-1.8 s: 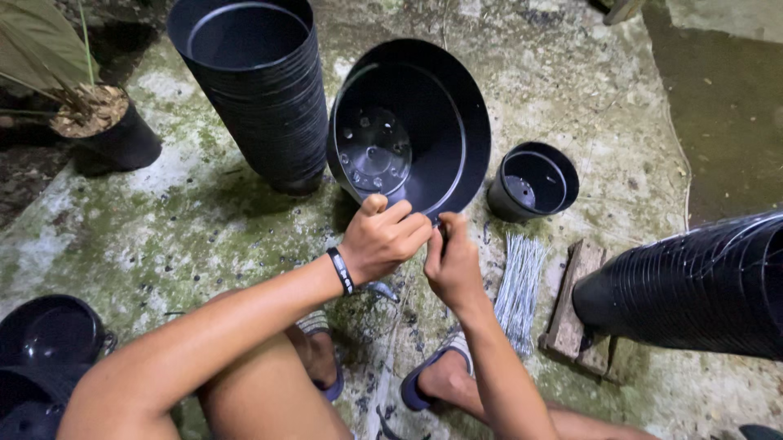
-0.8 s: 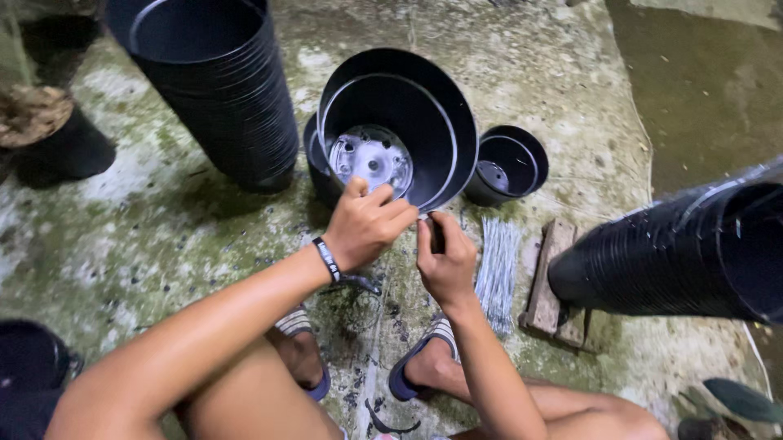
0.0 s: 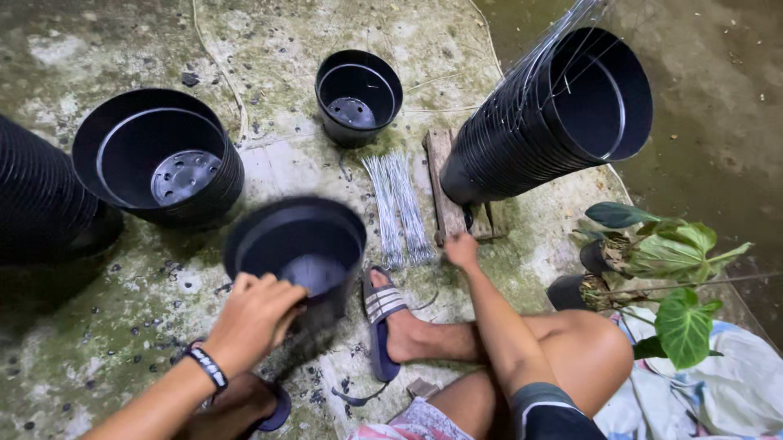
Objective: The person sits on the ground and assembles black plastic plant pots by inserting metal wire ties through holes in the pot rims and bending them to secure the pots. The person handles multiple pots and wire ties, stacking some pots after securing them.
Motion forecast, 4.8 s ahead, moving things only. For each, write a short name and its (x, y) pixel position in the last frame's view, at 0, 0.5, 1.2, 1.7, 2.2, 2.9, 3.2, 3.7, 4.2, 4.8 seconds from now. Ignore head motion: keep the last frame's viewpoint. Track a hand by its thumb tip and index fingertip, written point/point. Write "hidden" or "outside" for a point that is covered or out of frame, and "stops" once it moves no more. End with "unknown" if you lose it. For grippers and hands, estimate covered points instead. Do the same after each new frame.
black plastic plant pot: (296, 259) (294, 276) (305, 288) (302, 290) (303, 290) (300, 291) (301, 291) (301, 292) (290, 307) (290, 307)
looped metal wire tie: hidden hidden hidden hidden hidden hidden hidden (413, 291) (405, 306) (324, 189)
left hand: (300, 310)/(304, 295) (287, 336)/(301, 318) (330, 342)/(333, 334) (330, 344)/(323, 331) (325, 348)/(322, 329) (324, 348)/(321, 330) (324, 348)/(322, 331) (326, 348)/(323, 330) (377, 324)/(374, 289) (327, 172)/(333, 174)
right hand: (445, 230)/(448, 232) (462, 228)/(466, 225) (405, 251)/(413, 249) (386, 247)/(409, 231) (398, 244)/(416, 231) (404, 262)/(409, 256) (403, 271)/(400, 258) (405, 289)/(405, 282) (393, 292)/(395, 289) (307, 104)/(313, 110)

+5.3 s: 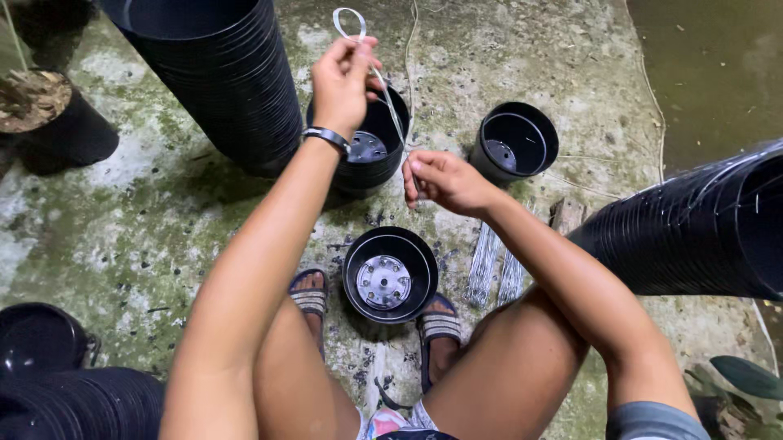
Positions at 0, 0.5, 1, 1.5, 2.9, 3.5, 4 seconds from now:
looped metal wire tie: (387, 98) (347, 98) (347, 101) (348, 102) (401, 111) (404, 128) (378, 128)
left hand: (366, 44)/(375, 43) (292, 27)/(300, 23) (294, 31)/(304, 28) (293, 33)/(302, 30) (396, 52)/(404, 57) (373, 41)/(393, 63) (335, 16)/(363, 41)
right hand: (416, 160)/(409, 177) (412, 183)/(407, 198) (415, 192)/(402, 200) (418, 194)/(401, 197) (417, 177)/(409, 184) (425, 178)/(420, 188) (408, 193)/(410, 209)

